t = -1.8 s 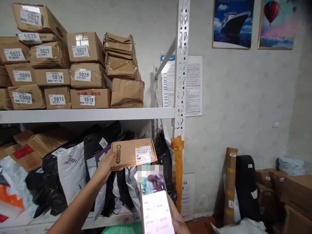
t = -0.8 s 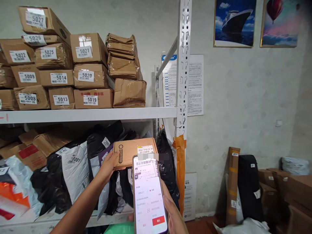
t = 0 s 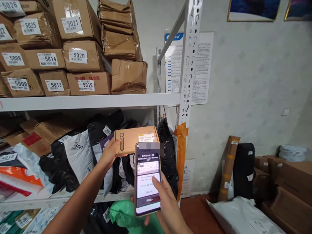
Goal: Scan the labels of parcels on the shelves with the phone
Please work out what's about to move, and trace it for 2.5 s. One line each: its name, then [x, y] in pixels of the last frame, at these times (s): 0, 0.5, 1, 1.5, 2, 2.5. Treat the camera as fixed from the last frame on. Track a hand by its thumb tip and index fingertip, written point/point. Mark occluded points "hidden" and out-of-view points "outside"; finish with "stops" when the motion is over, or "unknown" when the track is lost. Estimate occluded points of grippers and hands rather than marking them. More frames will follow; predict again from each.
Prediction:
smartphone: [147, 179] [146, 179] [146, 182] [146, 183] [150, 185] [156, 185]
flat cardboard box with black logo: [136, 140] [135, 140] [135, 140] [135, 140] [135, 142] [131, 145]
left hand: [120, 141]/[122, 138] [120, 141]/[122, 138] [120, 141]/[122, 138] [120, 141]/[122, 138] [122, 142]/[120, 137] [124, 159]/[116, 139]
right hand: [151, 177]/[148, 165] [143, 205]/[151, 167] [138, 209]/[151, 167] [138, 209]/[151, 167] [150, 209]/[153, 168] [157, 193]/[157, 170]

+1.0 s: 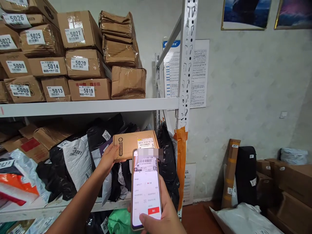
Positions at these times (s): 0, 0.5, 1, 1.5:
smartphone: [146, 189] [146, 190] [150, 192] [156, 192]
flat cardboard box with black logo: [135, 145] [135, 145] [134, 147] [130, 149]
left hand: [119, 146]/[121, 143] [119, 145]/[121, 143] [121, 147]/[119, 142] [123, 165]/[116, 144]
right hand: [137, 218]/[150, 172] [138, 219]/[150, 172] [150, 218]/[153, 174] [157, 200]/[156, 176]

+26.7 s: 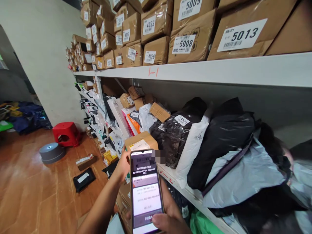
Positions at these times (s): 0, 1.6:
small taped cardboard box with white label: [141, 147] [144, 160]
left hand: [134, 151]/[131, 142] [132, 158]/[133, 149]

